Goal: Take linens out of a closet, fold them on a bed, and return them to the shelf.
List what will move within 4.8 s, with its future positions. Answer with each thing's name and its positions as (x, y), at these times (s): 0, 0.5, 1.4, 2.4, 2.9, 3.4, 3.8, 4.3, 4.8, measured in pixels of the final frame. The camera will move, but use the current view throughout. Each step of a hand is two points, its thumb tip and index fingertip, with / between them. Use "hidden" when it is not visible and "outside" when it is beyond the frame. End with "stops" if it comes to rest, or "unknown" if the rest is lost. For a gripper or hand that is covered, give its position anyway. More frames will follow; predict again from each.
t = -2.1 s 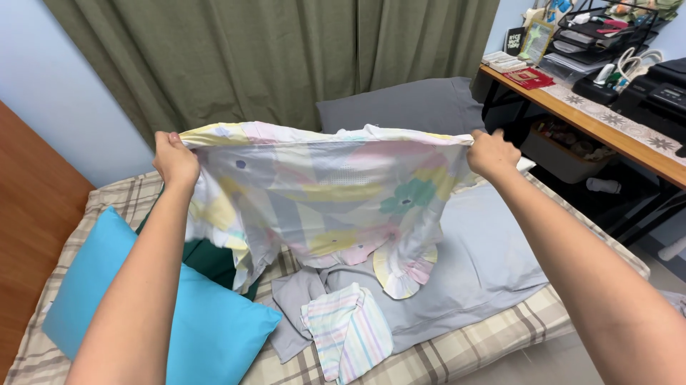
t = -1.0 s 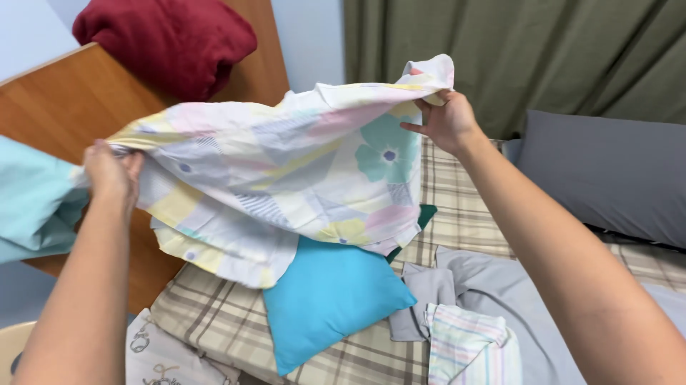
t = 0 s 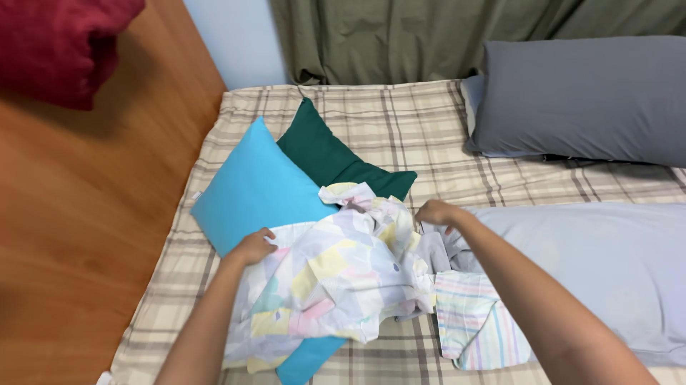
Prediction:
pastel floral ruffled pillowcase: (327, 278) (337, 270) (369, 269) (332, 296) (373, 272) (417, 305) stops
bright blue pillow: (263, 203) (263, 203) (268, 208) (237, 223) (241, 251) (273, 236) (284, 236) stops
left hand: (275, 248)/(272, 237) (291, 226)/(313, 201) (341, 240)/(351, 191) (308, 244)/(287, 248) (285, 254)/(265, 255) (329, 235)/(331, 218) (358, 231)/(373, 184) (343, 234)/(354, 186) (315, 239)/(322, 193)
right hand: (415, 220)/(415, 218) (377, 231)/(380, 208) (456, 227)/(457, 229) (364, 277)/(364, 271) (459, 230)/(467, 233) (505, 246)/(540, 197) (520, 254)/(547, 209) (464, 236)/(468, 190) (433, 244)/(439, 202)

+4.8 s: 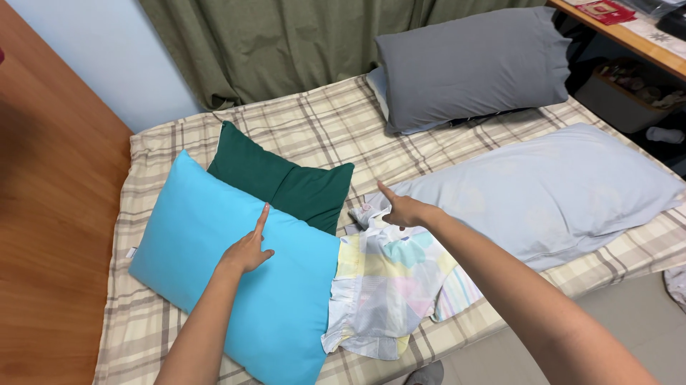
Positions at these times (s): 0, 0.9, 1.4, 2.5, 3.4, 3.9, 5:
pastel floral ruffled pillowcase: (386, 278) (382, 273) (431, 200) (431, 166) stops
pastel striped pillowcase: (458, 291) (458, 291) (458, 291) (437, 258) (439, 179) (346, 216) outside
left hand: (272, 253)/(266, 205) (337, 273)/(330, 272) (420, 195)/(422, 199) (390, 283)/(365, 264) (353, 177)/(359, 181) (108, 154)/(117, 152) (91, 370)/(37, 317)
right hand: (384, 220)/(379, 181) (426, 257)/(419, 229) (461, 182)/(451, 177) (428, 232)/(426, 236) (411, 140)/(405, 145) (269, 83)/(279, 93) (49, 367)/(65, 365)

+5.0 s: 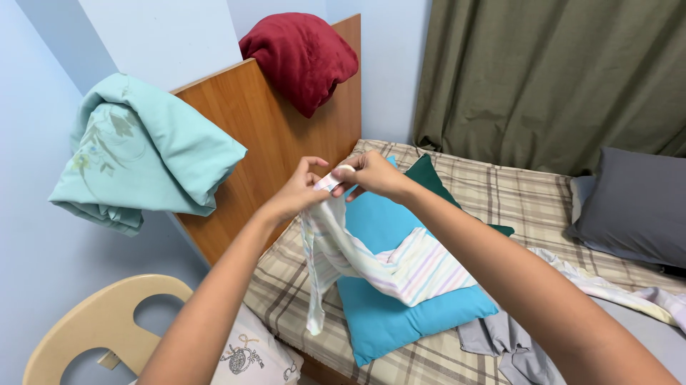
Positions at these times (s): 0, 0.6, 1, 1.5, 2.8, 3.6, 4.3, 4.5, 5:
pastel striped pillowcase: (375, 262) (395, 208) (431, 200) (460, 207) (400, 91) (365, 169) (380, 135) (369, 139) (398, 155)
bright blue pillow: (402, 283) (402, 283) (402, 283) (402, 283) (402, 283) (371, 200) (379, 192) (375, 207) (414, 203)
left hand: (327, 194)/(324, 164) (281, 197)/(290, 186) (340, 164)/(341, 165) (383, 180)/(384, 183) (353, 125)/(349, 118) (335, 184)/(332, 179) (366, 107)/(356, 89) (350, 118)/(327, 92) (393, 178)/(394, 160)
right hand: (334, 172)/(330, 181) (462, 121)/(457, 123) (520, 126)/(512, 130) (551, 161)/(545, 164) (461, 120)/(456, 119) (382, 197)/(410, 204) (390, 208)/(397, 208) (397, 226)/(397, 227) (431, 221)/(428, 206)

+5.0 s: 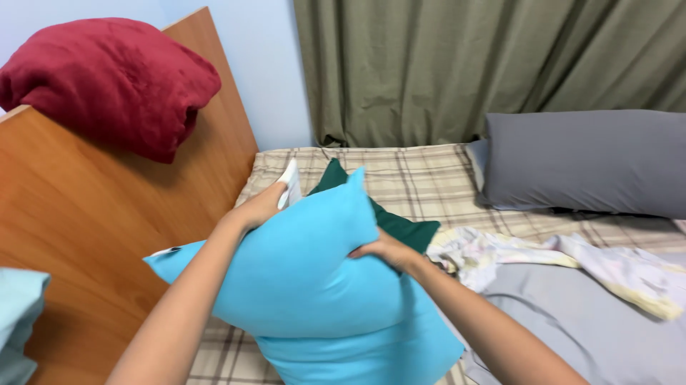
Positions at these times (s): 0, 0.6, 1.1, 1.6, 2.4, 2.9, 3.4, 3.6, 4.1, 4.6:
pastel striped pillowcase: (289, 184) (445, 211) (436, 186) (449, 167) (452, 195) (477, 246) (399, 204) (407, 215) (368, 199) (498, 144)
bright blue pillow: (322, 289) (356, 347) (398, 312) (401, 309) (392, 332) (397, 336) (379, 310) (380, 312) (382, 302) (463, 281)
left hand: (293, 212)/(288, 186) (393, 252)/(432, 218) (300, 206)/(322, 189) (338, 187)/(352, 161) (382, 239)/(419, 226) (406, 313)/(433, 248) (385, 239)/(388, 239) (364, 228)/(376, 233) (347, 213)/(348, 216) (479, 144)/(491, 132)
right hand: (354, 257)/(345, 235) (411, 219)/(403, 213) (528, 197)/(506, 206) (373, 260)/(406, 211) (401, 211)/(401, 200) (451, 259)/(464, 220) (460, 295)/(492, 250) (430, 268)/(480, 218) (424, 233)/(422, 225) (482, 178)/(495, 167)

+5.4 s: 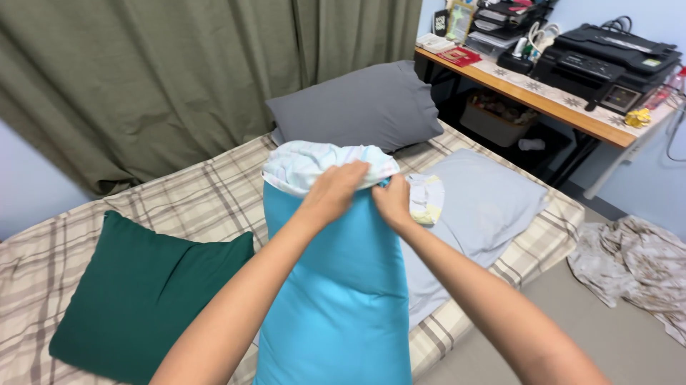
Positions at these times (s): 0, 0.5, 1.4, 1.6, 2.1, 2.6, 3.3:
pastel striped pillowcase: (316, 164) (394, 166) (436, 160) (455, 152) (470, 182) (378, 205) (370, 137)
bright blue pillow: (338, 283) (369, 273) (385, 261) (398, 263) (423, 287) (416, 268) (366, 254)
left hand: (352, 194)/(366, 178) (319, 182)/(327, 169) (371, 148)/(368, 144) (404, 151)/(402, 152) (417, 253)/(410, 241) (368, 153)/(368, 154) (347, 140)/(376, 114)
right hand: (375, 184)/(380, 178) (457, 186)/(460, 189) (403, 170)/(403, 158) (447, 157)/(447, 151) (535, 152)/(539, 150) (487, 162)/(479, 157) (351, 196)/(350, 167)

